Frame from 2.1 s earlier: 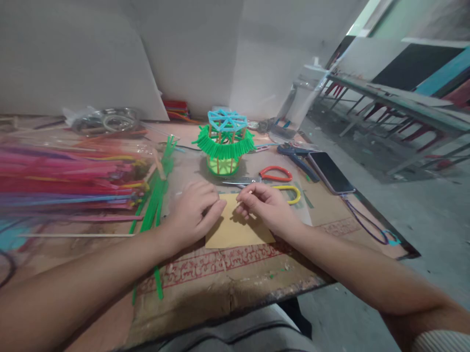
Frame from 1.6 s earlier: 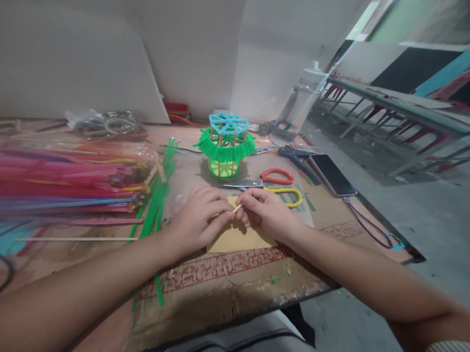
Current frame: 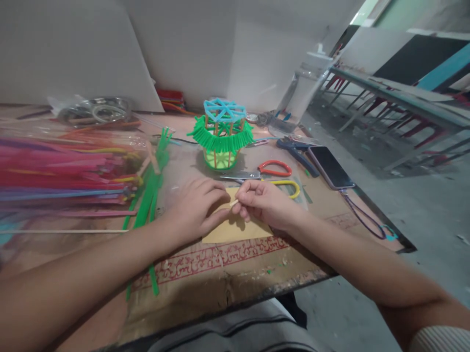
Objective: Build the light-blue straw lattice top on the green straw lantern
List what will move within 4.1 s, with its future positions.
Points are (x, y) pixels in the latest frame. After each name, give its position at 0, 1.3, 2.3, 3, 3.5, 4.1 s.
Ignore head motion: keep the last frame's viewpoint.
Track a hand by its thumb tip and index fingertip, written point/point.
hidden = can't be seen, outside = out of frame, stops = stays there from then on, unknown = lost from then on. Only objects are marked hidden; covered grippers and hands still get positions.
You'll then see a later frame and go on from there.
short wooden stick: (234, 202) (243, 199) (237, 210) hidden hidden (283, 139)
left hand: (233, 211)/(230, 202) (224, 198)/(225, 204) (229, 215)/(230, 199) (226, 216)/(229, 201) (226, 216)/(230, 201) (224, 210)/(229, 194)
right hand: (238, 195)/(242, 200) (242, 196)/(238, 205) (242, 205)/(237, 208) (237, 219)/(233, 217) (265, 189)/(247, 186) (283, 138)/(281, 147)

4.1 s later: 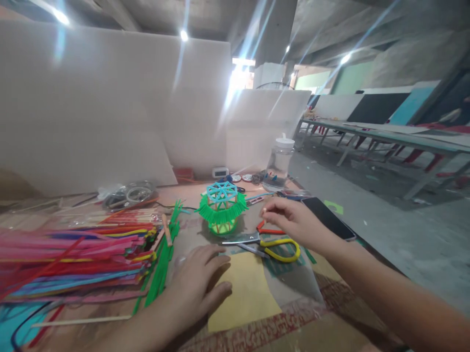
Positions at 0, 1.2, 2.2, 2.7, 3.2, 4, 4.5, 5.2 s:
short wooden stick: (264, 214) (254, 176) (238, 194) (259, 214) (202, 183) (196, 182) (196, 181) (196, 185)
green straw lantern with light-blue lattice top: (222, 208) (215, 206) (200, 212) (211, 211) stops
dark blue hot glue gun: (233, 184) (233, 184) (233, 184) (233, 184) (233, 184) (233, 184) (226, 183) (246, 159)
left hand: (226, 283)/(230, 264) (215, 206)/(216, 177) (204, 213)/(205, 179) (216, 211)/(218, 183) (202, 180)/(203, 180) (200, 178)/(197, 174) (200, 180)/(194, 182) (195, 173)/(199, 178)
right hand: (262, 215)/(264, 220) (254, 171)/(253, 176) (241, 184)/(241, 193) (254, 207)/(258, 216) (208, 183)/(206, 186) (238, 185)/(238, 181) (226, 191)/(230, 191) (241, 167)/(240, 167)

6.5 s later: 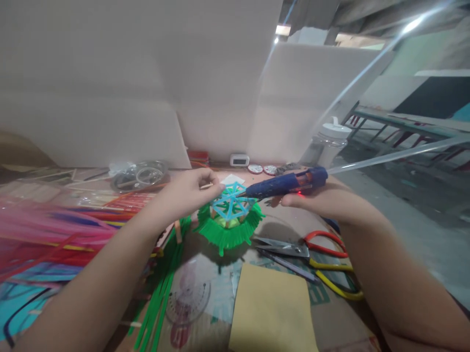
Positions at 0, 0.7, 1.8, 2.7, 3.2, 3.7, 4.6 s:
dark blue hot glue gun: (288, 184) (286, 183) (279, 185) (281, 184) (281, 183) (282, 184) (262, 169)
left hand: (225, 187)/(217, 191) (227, 184)/(207, 198) (227, 184)/(204, 197) (228, 184)/(204, 197) (228, 184)/(205, 196) (227, 183)/(204, 195) (204, 167)/(209, 182)
right hand: (275, 201)/(270, 190) (270, 199)/(265, 184) (264, 203)/(256, 189) (267, 201)/(258, 185) (266, 202)/(263, 193) (267, 201)/(264, 195) (259, 176)/(259, 174)

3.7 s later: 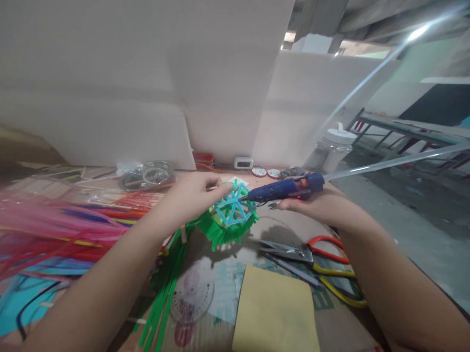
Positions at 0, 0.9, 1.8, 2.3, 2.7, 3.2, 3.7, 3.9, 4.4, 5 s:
short wooden stick: hidden hidden (229, 183) (239, 181) (242, 173) (248, 183) (243, 190) (244, 190) (238, 197) (238, 198)
dark blue hot glue gun: (289, 188) (266, 173) (262, 180) hidden hidden hidden hidden hidden hidden hidden
left hand: (234, 185)/(211, 197) (211, 169)/(215, 183) (230, 172)/(229, 177) (227, 164)/(230, 160) (223, 188)/(220, 191) (228, 194)/(228, 200) (229, 199)/(225, 206) stops
right hand: (272, 204)/(269, 198) (263, 179)/(262, 177) (283, 173)/(283, 177) (237, 185)/(235, 164) (243, 163)/(244, 164) (249, 164)/(257, 171) (245, 176)/(243, 180) (245, 176)/(241, 180) (240, 181)/(237, 186) (239, 183)/(237, 186)

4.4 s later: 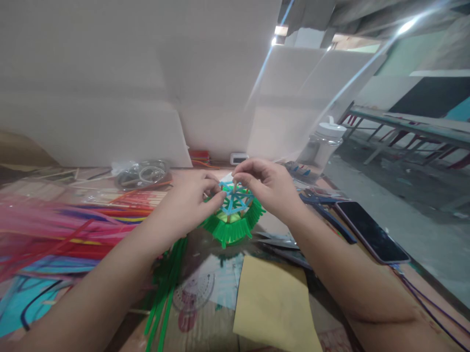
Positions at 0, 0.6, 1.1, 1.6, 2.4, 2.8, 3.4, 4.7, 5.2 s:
left hand: (226, 192)/(220, 202) (226, 192)/(221, 201) (226, 191)/(222, 201) (227, 191)/(221, 202) (228, 184)/(231, 188) (230, 186)/(229, 198) (230, 185)/(228, 198) (232, 187)/(230, 198) (230, 186)/(230, 194)
right hand: (236, 174)/(233, 179) (234, 176)/(233, 179) (233, 176)/(228, 175) (230, 181)/(230, 182) (230, 179)/(234, 184) (232, 178)/(236, 184) (231, 178)/(234, 183) (236, 175)/(228, 177) (257, 154)/(248, 153)

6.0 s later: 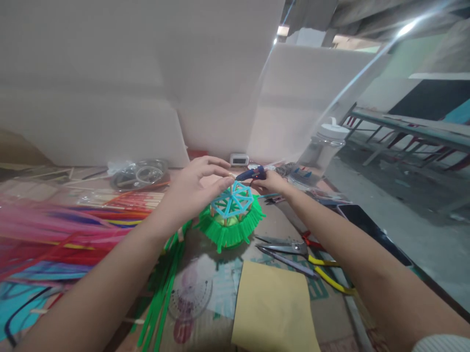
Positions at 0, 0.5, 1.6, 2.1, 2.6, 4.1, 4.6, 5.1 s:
green straw lantern with light-blue lattice top: (231, 215) (231, 215) (229, 215) (228, 215) (228, 214) (229, 214) (229, 226) (225, 219)
dark blue hot glue gun: (252, 174) (283, 154) (279, 192) (279, 193) (280, 191) (300, 175) (319, 168) hidden
left hand: (234, 178)/(231, 181) (233, 175)/(237, 170) (232, 177)/(234, 175) (232, 177)/(235, 175) (232, 177)/(234, 175) (217, 188)/(228, 179) (221, 204)/(237, 185) (226, 192)/(228, 185)
right hand: (253, 184)/(256, 179) (274, 167)/(270, 163) (265, 204)/(267, 195) (264, 206)/(269, 197) (266, 204)/(269, 197) (287, 184)/(289, 195) (299, 177)/(295, 190) unknown

